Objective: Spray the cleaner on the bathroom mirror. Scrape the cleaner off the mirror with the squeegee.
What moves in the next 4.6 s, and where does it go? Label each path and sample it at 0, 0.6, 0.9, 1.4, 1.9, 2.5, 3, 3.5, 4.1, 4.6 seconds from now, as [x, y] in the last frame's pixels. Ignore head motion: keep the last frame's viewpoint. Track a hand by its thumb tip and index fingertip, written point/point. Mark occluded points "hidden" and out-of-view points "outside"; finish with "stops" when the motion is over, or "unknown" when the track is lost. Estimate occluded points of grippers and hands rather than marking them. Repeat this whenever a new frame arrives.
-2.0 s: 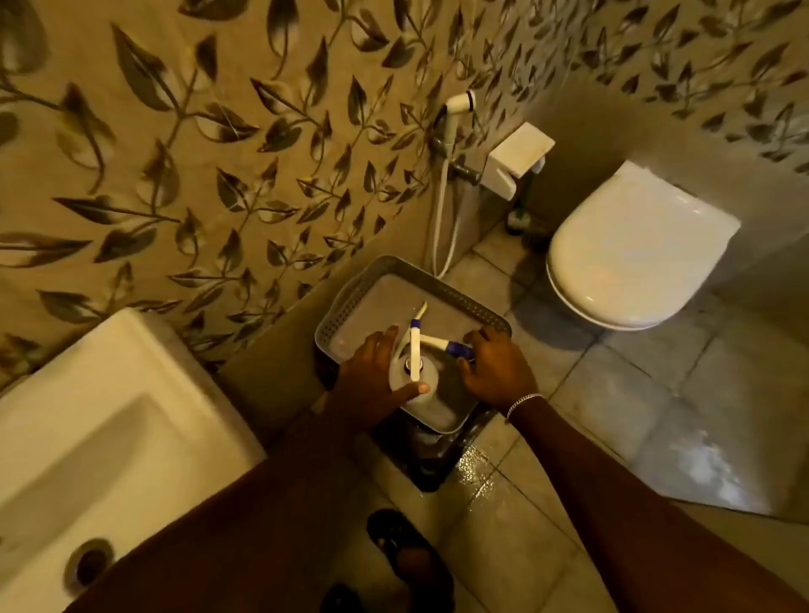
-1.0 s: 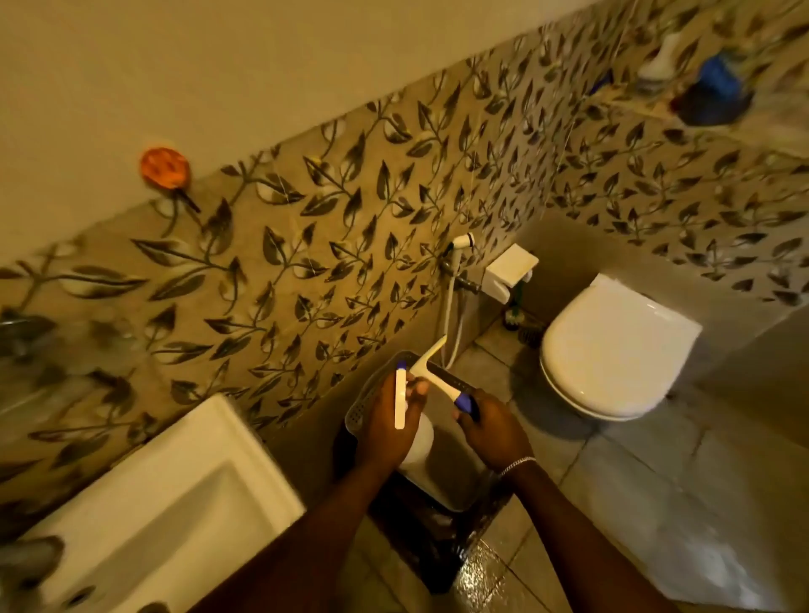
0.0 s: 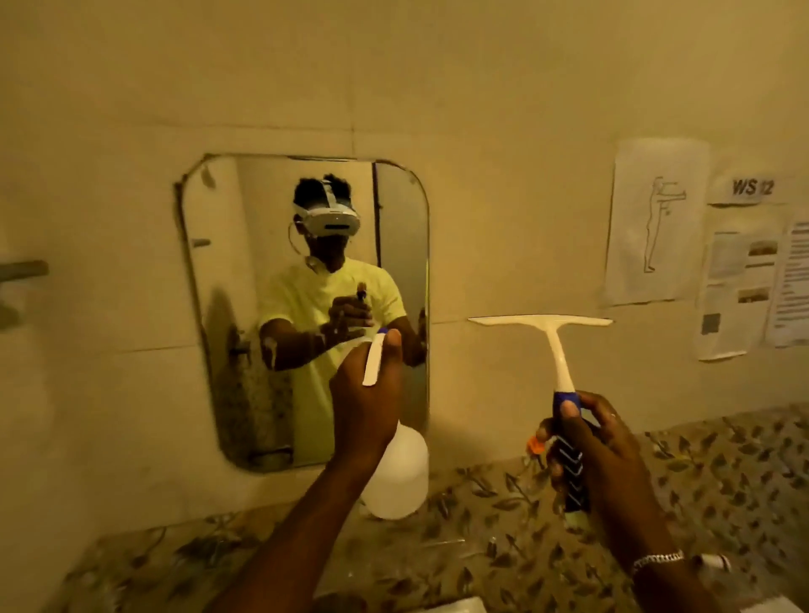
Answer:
white spray bottle with blue nozzle: [392, 442] [256, 395] [331, 400] [271, 447] [329, 471] [274, 510] [312, 565] [341, 601] [185, 541] [161, 472]
white squeegee with blue handle: [565, 386] [476, 350] [497, 353] [482, 366] [491, 374] [458, 396] [464, 408] [463, 425] [275, 222] [253, 326]
left hand: [390, 337]/[399, 354] [251, 282]/[264, 298] [343, 294]/[344, 317] [257, 345]/[264, 354] [355, 370]/[354, 391] [279, 411]/[287, 422] [329, 467]/[334, 482] [353, 496]/[359, 510] [206, 432]/[217, 447] [163, 369]/[185, 382]
right hand: [564, 407]/[550, 406] [476, 368]/[460, 368] [496, 369]/[479, 370] [481, 386]/[466, 384] [489, 389]/[472, 392] [456, 409]/[443, 413] [462, 422]/[448, 424] [462, 437]/[441, 437] [269, 237]/[262, 251] [243, 339]/[232, 351]

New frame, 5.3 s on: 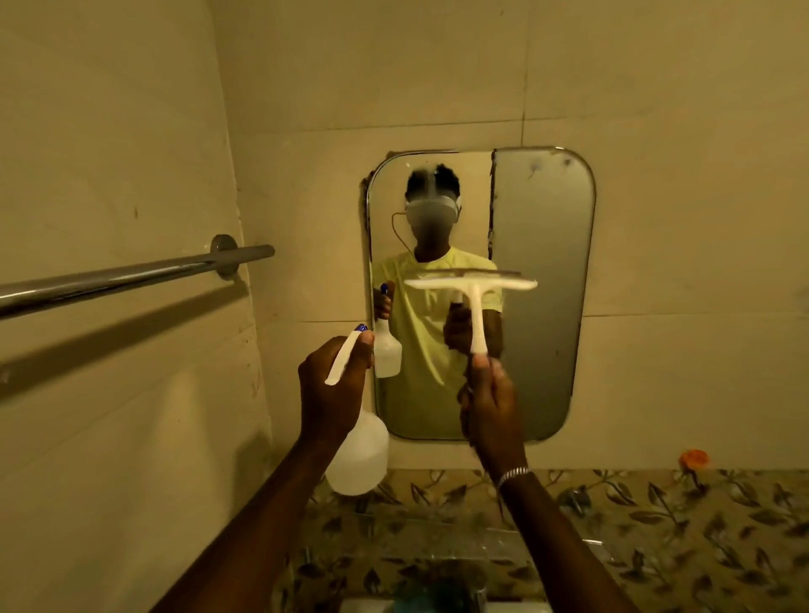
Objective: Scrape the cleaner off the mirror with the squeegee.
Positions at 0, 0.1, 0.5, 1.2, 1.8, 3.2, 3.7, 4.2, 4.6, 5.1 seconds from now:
white spray bottle with blue nozzle: [358, 426] [363, 418] [375, 408] [387, 413] [397, 414] [434, 359] [479, 396] [430, 440] [503, 457] [401, 519]
white squeegee with blue handle: [479, 346] [486, 270] [454, 199] [487, 491] [504, 212] [573, 504] [572, 511] [552, 525] [580, 534] [554, 545]
left hand: [361, 334]/[370, 348] [369, 327]/[377, 342] [378, 321]/[384, 327] [393, 333]/[400, 339] [403, 332]/[409, 338] [437, 270]/[434, 282] [485, 309]/[484, 322] [440, 359]/[441, 373] [527, 376]/[520, 386] [408, 430]/[410, 456]
right hand: [476, 358]/[459, 377] [485, 279]/[465, 294] [457, 200]/[440, 225] [484, 502]/[474, 511] [510, 218]/[497, 245] [571, 514]/[549, 528] [567, 502]/[534, 511] [551, 529]/[534, 571] [580, 539]/[557, 570] [558, 555]/[538, 593]

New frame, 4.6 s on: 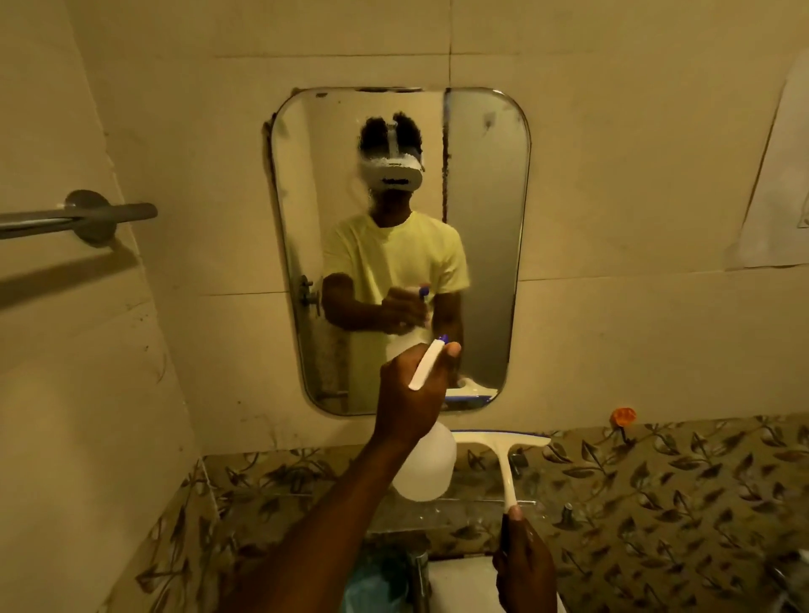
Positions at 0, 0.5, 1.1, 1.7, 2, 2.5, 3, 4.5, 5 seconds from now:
white spray bottle with blue nozzle: [426, 435] [323, 505] [433, 519] [376, 460] [371, 451] [360, 447] [339, 461] [290, 458] [251, 443]
white squeegee with blue handle: [511, 499] [486, 512] [541, 510] [534, 156] [505, 147] [491, 347] [486, 397] [443, 330] [315, 209]
left hand: [452, 348]/[448, 358] [330, 411]/[336, 437] [458, 423]/[457, 438] [391, 375]/[397, 380] [381, 366]/[388, 375] [371, 363]/[380, 373] [349, 369]/[357, 379] [300, 368]/[309, 373] [255, 352]/[271, 362]
right hand: [511, 505]/[488, 535] [489, 522]/[469, 559] [542, 522]/[517, 550] [536, 167]/[516, 178] [507, 152]/[489, 169] [490, 357]/[475, 371] [485, 406]/[466, 425] [440, 340]/[415, 358] [310, 219]/[305, 227]

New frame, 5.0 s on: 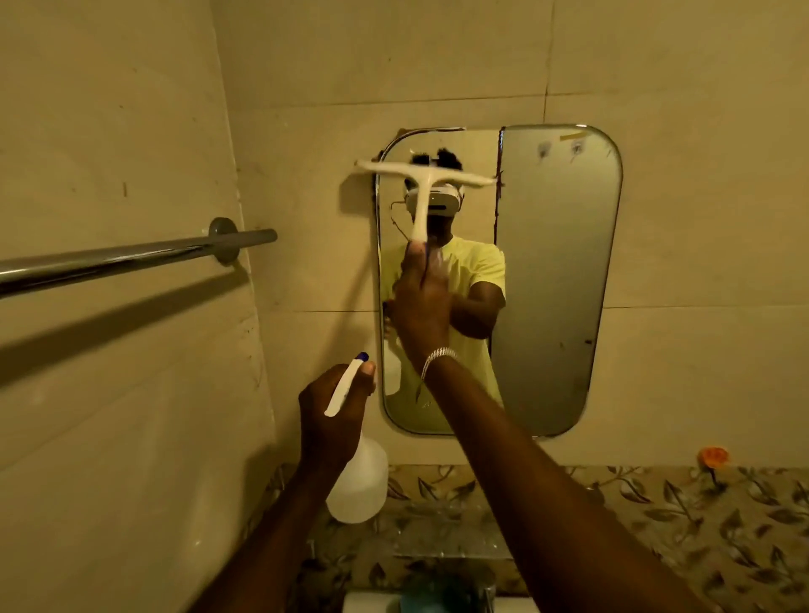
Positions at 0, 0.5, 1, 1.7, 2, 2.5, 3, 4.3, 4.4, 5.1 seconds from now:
white spray bottle with blue nozzle: [356, 451] [357, 464] [382, 452] [399, 448] [385, 471] [344, 488] [341, 484] [363, 508] [371, 508] [579, 574]
white squeegee with blue handle: [418, 236] [469, 516] [429, 214] [597, 350] [571, 525] [543, 253] [439, 345] [545, 512] [578, 512] [740, 600]
left hand: [362, 366]/[372, 376] [365, 378]/[374, 388] [387, 365]/[396, 376] [406, 370]/[412, 375] [395, 386]/[400, 400] [350, 399]/[360, 405] [350, 401]/[357, 410] [373, 425]/[383, 431] [382, 422]/[391, 432] [605, 492]/[605, 504]
right hand: [416, 245]/[406, 252] [465, 527]/[455, 531] [437, 214]/[441, 235] [600, 362]/[584, 388] [572, 529]/[551, 558] [542, 254]/[505, 264] [440, 355]/[430, 362] [550, 523]/[534, 549] [586, 524]/[566, 558] outside

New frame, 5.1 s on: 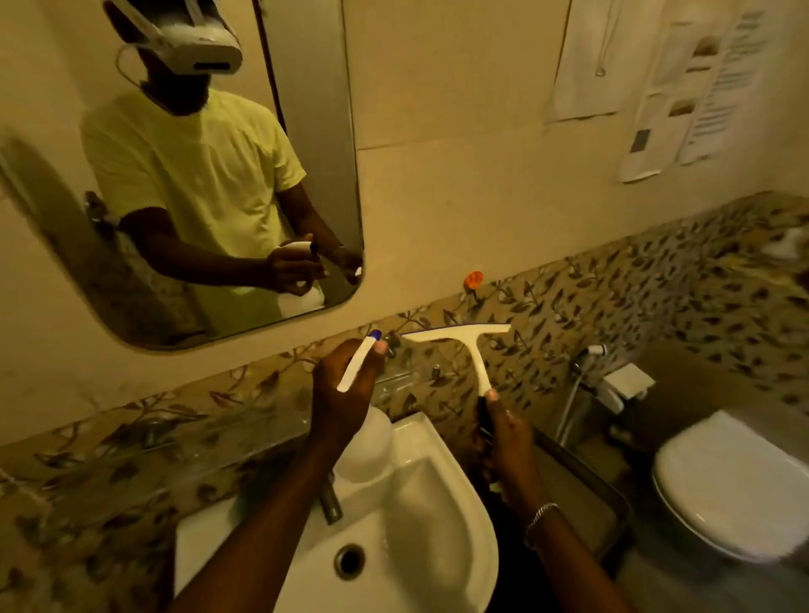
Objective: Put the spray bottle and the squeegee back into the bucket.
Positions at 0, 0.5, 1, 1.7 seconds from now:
white spray bottle with blue nozzle: [363, 421] [533, 434] [578, 495] [572, 510]
white squeegee with blue handle: [484, 383] [585, 432] [585, 489] [578, 498]
left hand: [377, 342]/[384, 351] [546, 406]/[534, 400] [590, 489]/[571, 464] [586, 529]/[564, 481]
right hand: [487, 392]/[471, 426] [581, 459]/[589, 449] [594, 497]/[594, 491] [593, 510]/[597, 497]

